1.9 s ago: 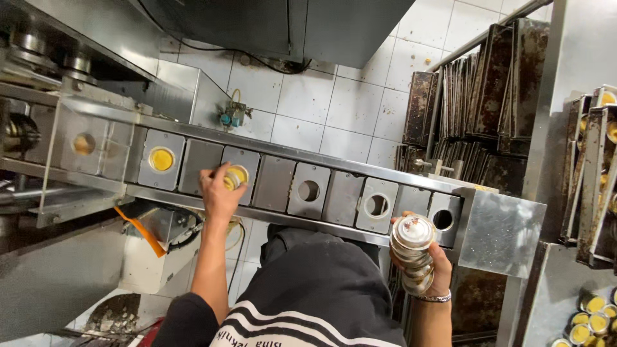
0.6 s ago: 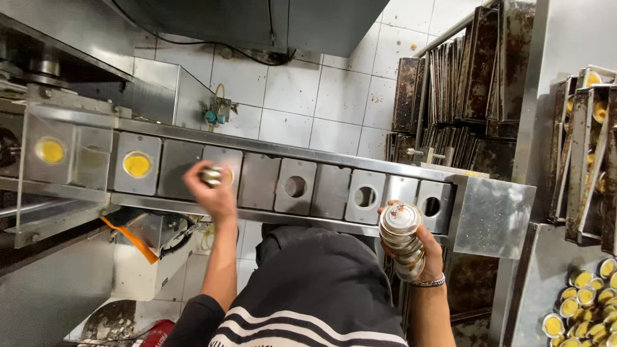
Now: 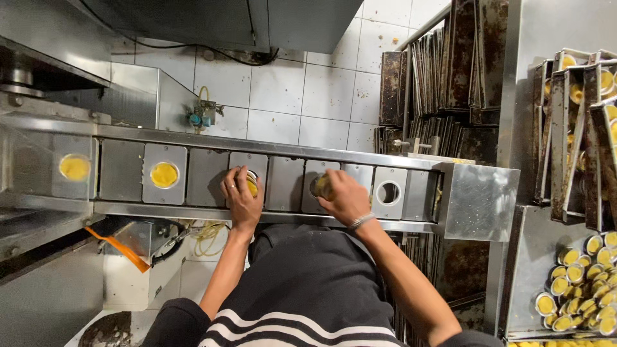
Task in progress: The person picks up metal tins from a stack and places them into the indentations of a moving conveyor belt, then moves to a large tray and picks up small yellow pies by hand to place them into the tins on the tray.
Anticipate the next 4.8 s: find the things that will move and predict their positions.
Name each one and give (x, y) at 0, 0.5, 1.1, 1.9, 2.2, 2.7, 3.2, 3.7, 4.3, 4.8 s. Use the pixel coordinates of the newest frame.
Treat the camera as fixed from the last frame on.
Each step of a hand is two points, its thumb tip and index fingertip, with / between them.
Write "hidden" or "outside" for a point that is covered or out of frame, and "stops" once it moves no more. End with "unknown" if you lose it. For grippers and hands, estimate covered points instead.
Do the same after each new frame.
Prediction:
short stack of metal pie tins: (248, 184) (215, 177) (158, 183) (275, 185) (249, 185) (230, 184) (248, 186) (236, 187) (232, 191) (227, 187)
tall stack of metal pie tins: (324, 186) (290, 181) (345, 177) (345, 189) (337, 190) (370, 192) (347, 192) (383, 194) (363, 198) (385, 193)
left hand: (257, 184)/(246, 172) (229, 182)/(212, 170) (171, 178)/(150, 172) (295, 198)/(280, 182) (269, 187)/(251, 176) (243, 180)/(237, 177) (257, 181)/(252, 177) (241, 184)/(239, 179) (238, 185)/(238, 181) (231, 181)/(231, 178)
right hand: (320, 205)/(326, 177) (292, 198)/(289, 178) (322, 184)/(332, 164) (335, 202)/(349, 185) (324, 206)/(339, 185) (355, 201)/(373, 187) (334, 202)/(351, 187) (369, 194)/(388, 190) (349, 199)/(368, 194) (373, 191)/(390, 189)

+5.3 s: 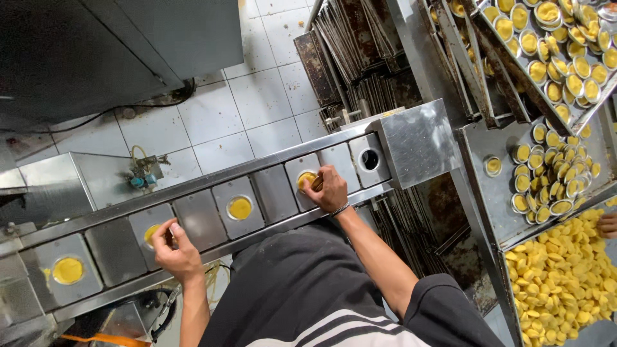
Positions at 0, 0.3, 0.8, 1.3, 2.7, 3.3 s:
tall stack of metal pie tins: (316, 181) (359, 162) (330, 173) (357, 166) (355, 166) hidden
left hand: (175, 229)/(175, 228) (162, 235)/(162, 231) (171, 230)/(172, 227) (161, 234)/(161, 230) (158, 235)/(160, 231) (240, 194)/(243, 192)
right hand: (304, 185)/(319, 180) (347, 163)/(364, 157) (319, 179)/(333, 175) (344, 162)/(357, 167) (356, 140)/(360, 144) (359, 181)/(362, 178)

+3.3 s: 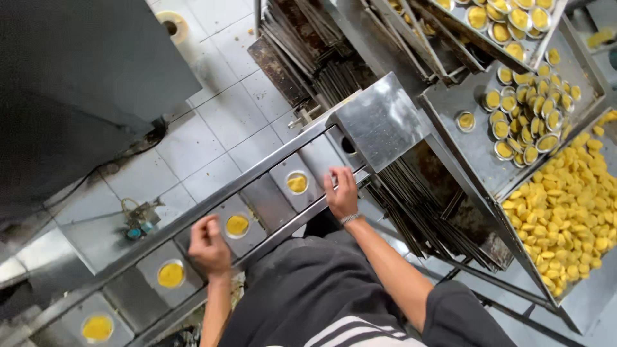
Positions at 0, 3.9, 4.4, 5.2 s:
right hand: (327, 179)/(330, 175) outside outside outside

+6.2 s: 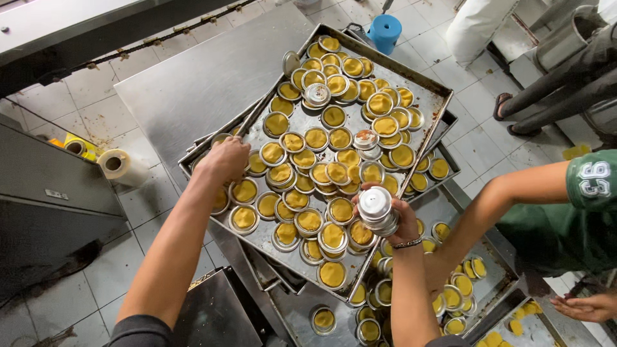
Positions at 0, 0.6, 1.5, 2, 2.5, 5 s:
tall stack of metal pie tins: (377, 210) (385, 211) (389, 212) (384, 211) (383, 210) (317, 176)
stack of metal pie tins: (227, 149) (287, 147) (263, 134) (269, 171) (296, 170) outside
left hand: (242, 180)/(247, 160) (311, 161)/(302, 138) (282, 151)/(266, 127) (268, 192)/(275, 164) (293, 190)/(305, 165) outside
right hand: (396, 205)/(364, 190) (409, 209)/(372, 190) (414, 211)/(377, 191) (409, 209)/(373, 190) (406, 209)/(371, 190) (297, 195)/(321, 162)

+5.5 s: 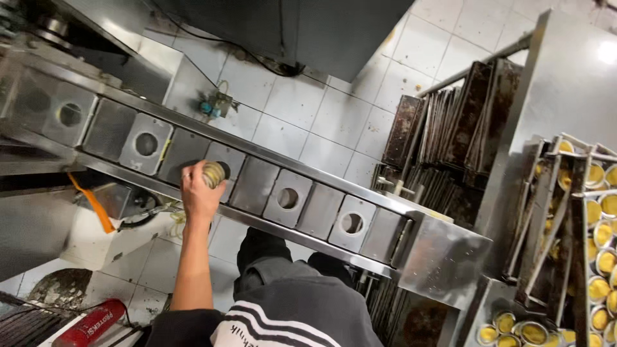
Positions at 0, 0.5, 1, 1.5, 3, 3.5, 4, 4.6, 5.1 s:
tall stack of metal pie tins: (524, 261) (382, 242) (303, 210) (274, 199) (323, 217) (292, 207) (332, 221) (349, 232) (334, 227)
stack of metal pie tins: (212, 174) (187, 165) (232, 184) (198, 175) (215, 196) (210, 190) (201, 191) stops
left hand: (225, 186)/(206, 167) (198, 179)/(183, 160) (238, 201)/(235, 177) (212, 191)/(207, 168) (225, 194)/(222, 184) (221, 185)/(218, 176) (212, 184)/(209, 177) stops

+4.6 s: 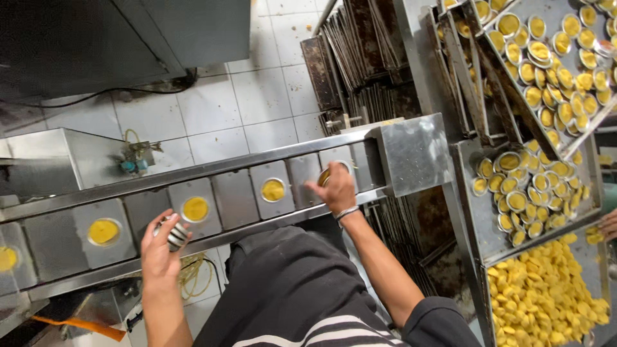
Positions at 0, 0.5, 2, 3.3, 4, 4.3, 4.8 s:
tall stack of metal pie tins: (328, 177) (313, 182) (363, 167) (345, 176) (321, 178) (362, 163) hidden
stack of metal pie tins: (173, 233) (176, 230) (170, 233) (169, 237) (174, 232) (167, 230) (194, 214)
left hand: (177, 220)/(171, 216) (178, 217)/(173, 213) (170, 219)/(167, 215) (168, 223)/(165, 218) (171, 220)/(170, 217) (154, 217)/(171, 211) (188, 205)/(198, 193)
right hand: (302, 189)/(325, 170) (298, 195)/(312, 174) (341, 173)/(365, 160) (323, 185)/(337, 168) (309, 190)/(322, 172) (343, 166)/(358, 154) (331, 190)/(349, 171)

